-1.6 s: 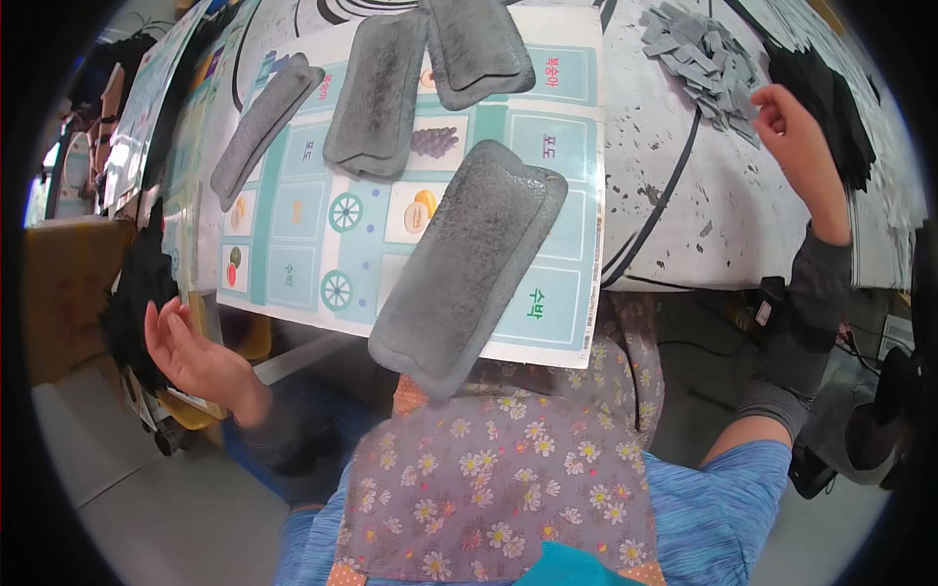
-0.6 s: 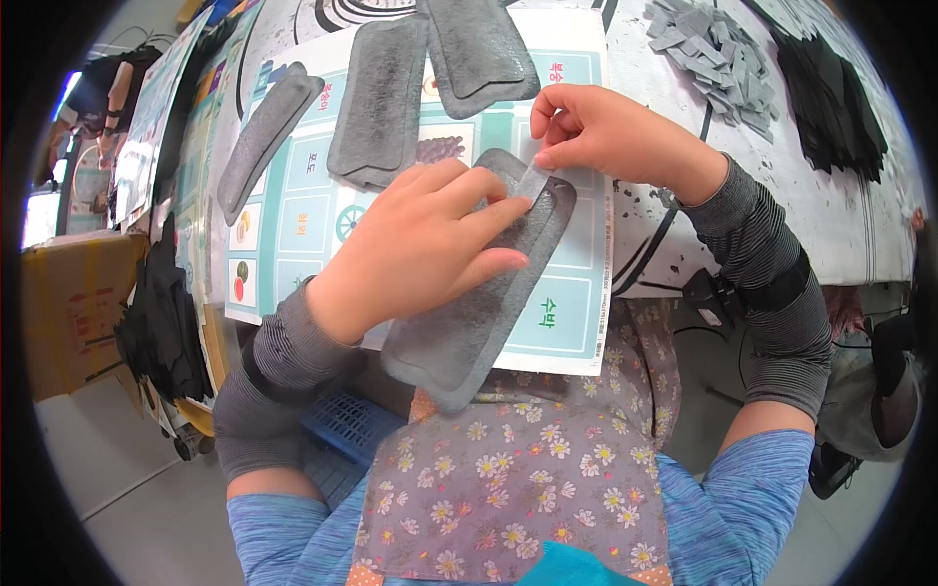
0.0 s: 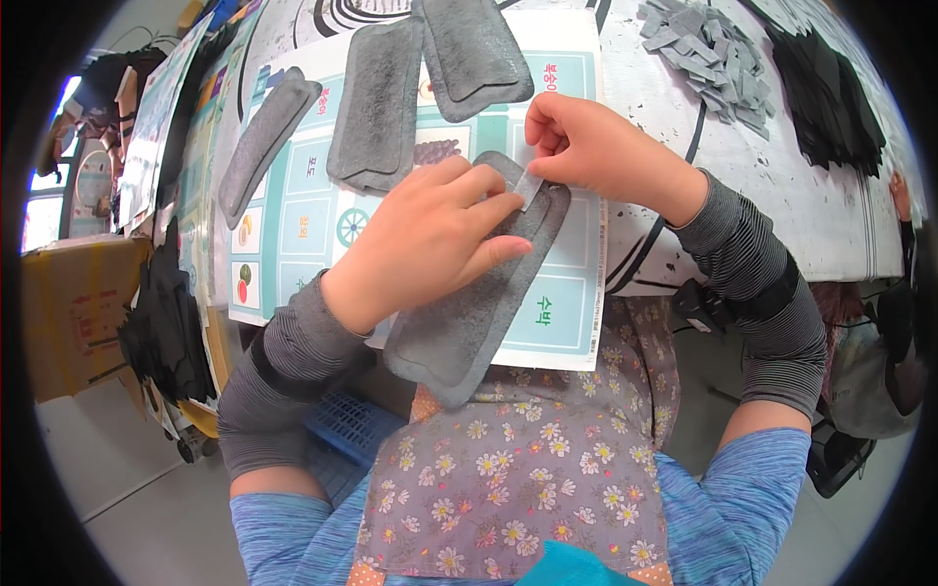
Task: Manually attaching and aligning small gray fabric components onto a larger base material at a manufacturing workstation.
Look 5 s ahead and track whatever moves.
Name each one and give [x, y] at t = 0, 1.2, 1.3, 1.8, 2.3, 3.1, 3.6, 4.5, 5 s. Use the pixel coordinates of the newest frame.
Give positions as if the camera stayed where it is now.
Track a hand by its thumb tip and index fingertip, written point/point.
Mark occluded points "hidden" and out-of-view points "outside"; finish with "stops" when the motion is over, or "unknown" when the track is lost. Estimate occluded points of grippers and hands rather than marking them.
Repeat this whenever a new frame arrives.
gray fabric pad: [476, 293] [476, 293] [476, 293] [476, 293] [476, 293] [467, 276] [477, 284] [471, 283] [472, 290]
small gray fabric strip: hidden [709, 58] [709, 58] [576, 271] [435, 370] [451, 367] [457, 360] [443, 363] [444, 359]
left hand: [515, 250]/[517, 203] [371, 386]/[379, 386] [378, 382]/[385, 383] [361, 361]/[432, 356] [432, 383]/[464, 396] [450, 379]/[466, 403] [458, 372]/[471, 384] [442, 356]/[460, 334] [435, 371]/[448, 325]
right hand: [536, 166]/[541, 146] [708, 66]/[717, 62] [715, 61]/[721, 58] [599, 253]/[604, 219] [463, 353]/[468, 337] [455, 363]/[453, 349] [511, 395]/[462, 371] [513, 378]/[448, 356] [571, 343]/[543, 336]

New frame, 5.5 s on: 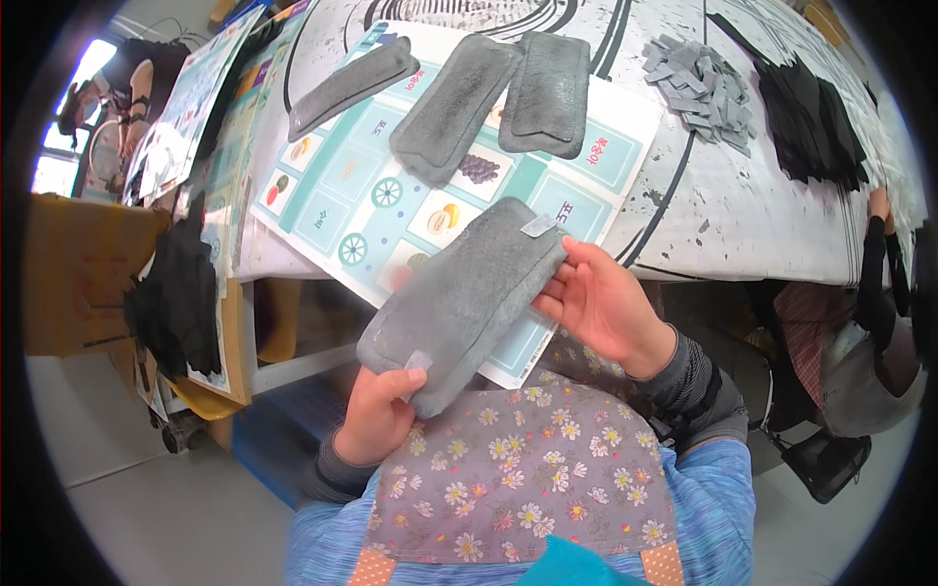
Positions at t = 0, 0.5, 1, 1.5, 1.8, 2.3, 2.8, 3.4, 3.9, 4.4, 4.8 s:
gray fabric pad: [463, 303] [506, 287] [556, 289] [748, 226] [818, 224] [823, 215] [823, 215] [823, 215] [823, 215] hidden hidden
laminated fruit poster board: [432, 198] [432, 198] [432, 198] [432, 198] [452, 194] [438, 206] [450, 202] [426, 182] [381, 208] [398, 208] [398, 208]
small gray fabric strip: [538, 226] [572, 220] [623, 245] [790, 216] hidden hidden hidden hidden hidden hidden hidden
small gray fabric strip: [418, 362] [412, 369] [435, 363] [661, 244] hidden hidden hidden hidden hidden hidden hidden
small gray fabric strip: hidden hidden hidden hidden hidden [699, 122] [699, 127] [698, 111] [673, 150] [549, 295] [505, 321]
left hand: [418, 374]/[426, 306] [412, 379]/[416, 312] [437, 373]/[437, 295] [417, 353]/[446, 368] [422, 348]/[432, 331] [412, 347]/[422, 358] [406, 328]/[413, 344] [344, 306]/[350, 284] [238, 258]/[229, 242] [451, 343]/[441, 328] [496, 336]/[504, 313]
right hand: [567, 242]/[527, 245] [607, 236]/[588, 220] [665, 242]/[620, 219] [809, 214]/[804, 209] [860, 235]/[862, 243] [704, 125]/[705, 117] [702, 132]/[701, 123] [712, 119]/[705, 106] [694, 167]/[691, 151] [573, 294]/[579, 276] [540, 324]/[549, 314]

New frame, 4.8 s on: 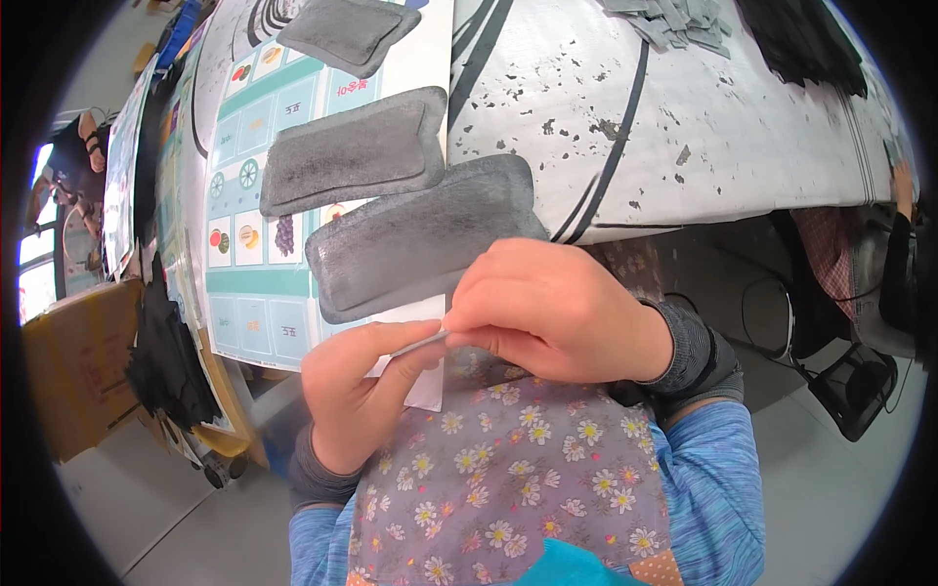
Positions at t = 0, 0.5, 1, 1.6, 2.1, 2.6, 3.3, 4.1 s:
small gray fabric strip: [425, 341] [583, 123] [590, 148] [545, 229] [525, 220] [524, 220] [536, 215] [489, 232]
small gray fabric strip: [410, 349] [422, 349] [471, 339] [531, 325] [532, 288] [536, 281] [272, 317] [327, 307]
left hand: [429, 352]/[430, 325] [412, 355]/[388, 344] [460, 402]/[482, 363] [496, 351]/[477, 337] [504, 312]/[487, 299] [513, 297]/[495, 282] [250, 339]/[271, 331] [315, 323]/[315, 325]
right hand: [461, 343]/[470, 329] [615, 137]/[608, 141] [611, 151]/[612, 157] [568, 209]/[579, 218] [551, 208]/[565, 214] [551, 206]/[576, 212] [554, 208]/[582, 208] [370, 327]/[345, 315]

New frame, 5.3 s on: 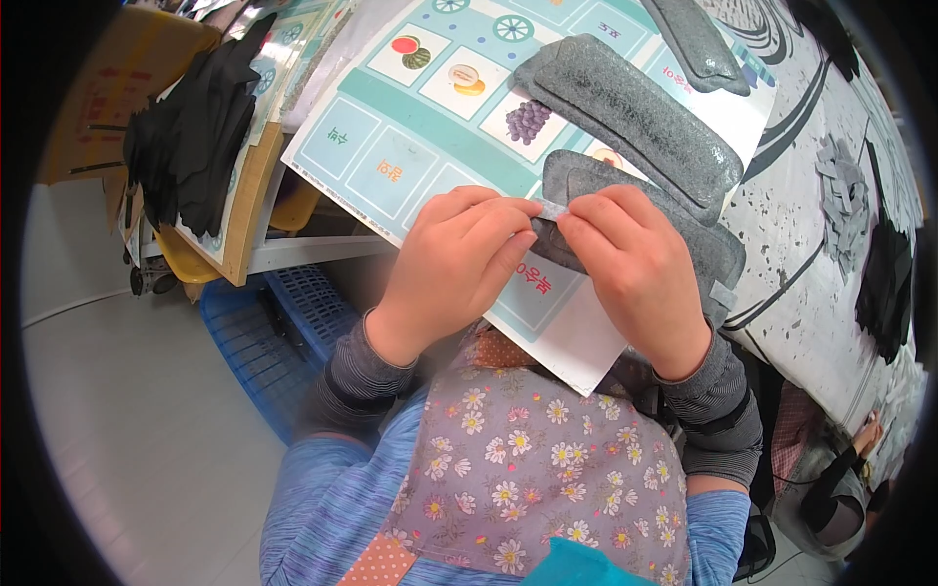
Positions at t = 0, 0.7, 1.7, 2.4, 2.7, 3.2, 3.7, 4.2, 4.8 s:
gray fabric pad: [623, 180] [623, 180] [654, 250] [679, 277] [702, 283] [716, 277] stops
small gray fabric strip: [723, 294] [723, 294] [718, 291] [721, 314] [733, 313] stops
small gray fabric strip: [550, 209] [560, 212] [578, 237] stops
small gray fabric strip: hidden hidden hidden hidden hidden [815, 219] [758, 201] [722, 240] [737, 220]
left hand: [523, 237]/[519, 230] [536, 253]/[560, 219] [478, 271]/[468, 216] [515, 309]/[512, 227] [495, 253]/[517, 208] [509, 232]/[544, 199] [651, 210]/[681, 197] [642, 218]/[679, 213] [638, 276]/[654, 271]
right hand: [583, 252]/[580, 234] [602, 258]/[593, 239] [713, 326]/[731, 299] [717, 326]/[725, 316] [744, 339]/[748, 320] [814, 225]/[822, 236] [776, 215]/[772, 208] [742, 242]/[763, 248] [761, 230]/[783, 234]

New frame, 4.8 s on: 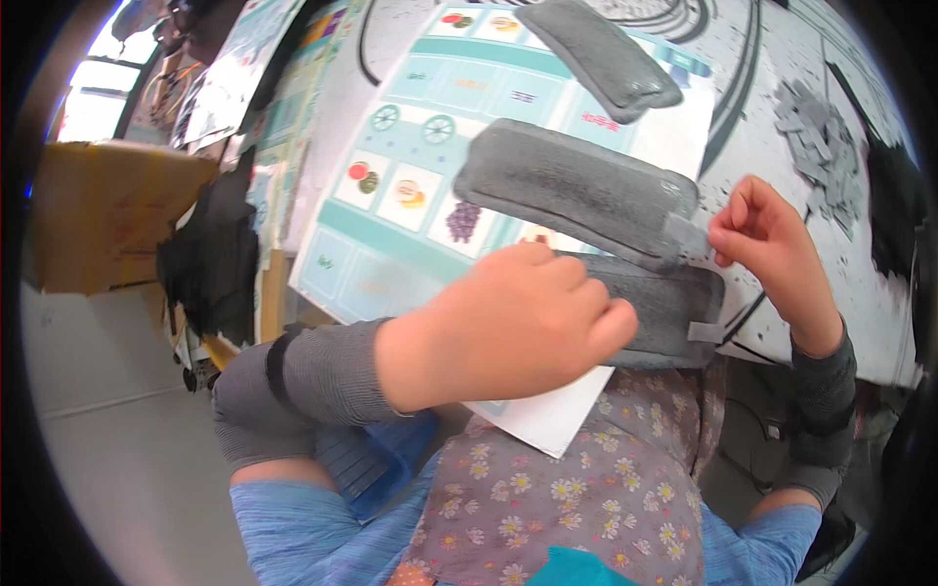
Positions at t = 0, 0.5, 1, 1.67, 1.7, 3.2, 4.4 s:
small gray fabric strip: [686, 233] [667, 232] [658, 234] [651, 239] [656, 241] hidden hidden
left hand: [574, 330]/[580, 325] [599, 275]/[596, 266] [604, 266]/[604, 253] [618, 271]/[643, 249] [619, 272]/[648, 247] [427, 191]/[439, 166] [443, 201]/[480, 163]
right hand: [714, 234]/[741, 227] [690, 228]/[726, 227] [680, 232]/[713, 229] [709, 215]/[727, 212] [728, 205]/[744, 202] [493, 155]/[498, 143] [498, 155]/[516, 133]

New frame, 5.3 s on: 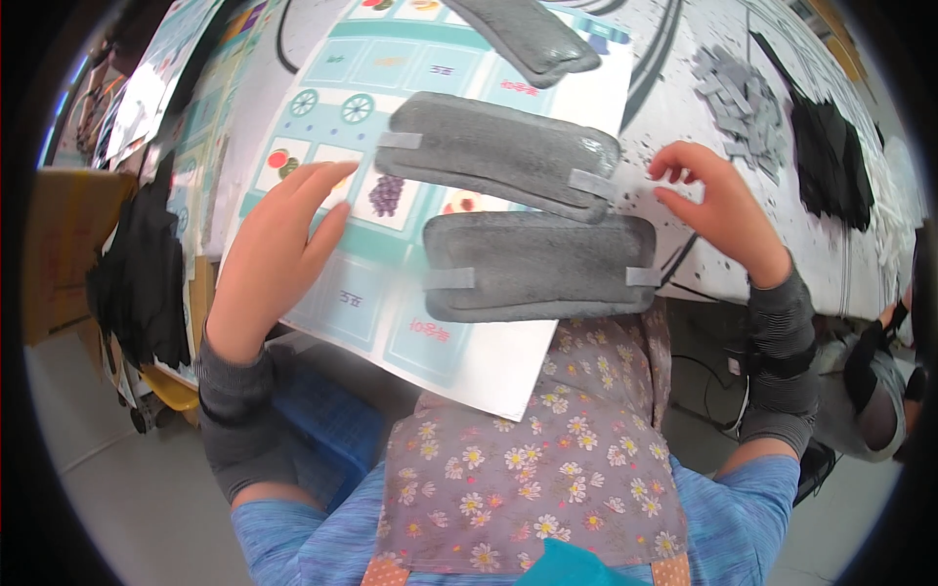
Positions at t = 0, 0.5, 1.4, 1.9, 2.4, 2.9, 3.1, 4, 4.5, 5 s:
gray fabric pad: [539, 267] [539, 267] [539, 267] [545, 265] [537, 302] [541, 282] [538, 284] [551, 230] stops
gray fabric pad: [498, 152] [496, 154] [487, 146] [544, 69] [579, 41] outside outside outside outside hidden
laminated fruit poster board: [425, 199] [425, 199] [425, 199] [458, 179] [550, 160] [536, 130] [515, 130] [483, 120] [475, 112] [483, 118]
small gray fabric strip: [450, 278] [456, 276] [465, 273] [466, 276] hidden hidden hidden [460, 218] stops
small gray fabric strip: [592, 185] [569, 179] [566, 159] [659, 40] hidden hidden hidden hidden hidden hidden
small gray fabric strip: [400, 141] [400, 141] [400, 141] [444, 105] hidden hidden hidden hidden hidden hidden
left hand: [339, 213]/[353, 167] [449, 311]/[466, 283] [446, 312]/[455, 277] [451, 322]/[455, 279] [477, 365]/[450, 269] [481, 351]/[463, 259] [478, 349]/[455, 261] [414, 145]/[378, 85] [434, 148]/[403, 78] [420, 144]/[392, 95]
right hand: [658, 188]/[658, 172] [607, 184]/[600, 177] [597, 160]/[584, 157] [658, 59]/[652, 45] outside unknown

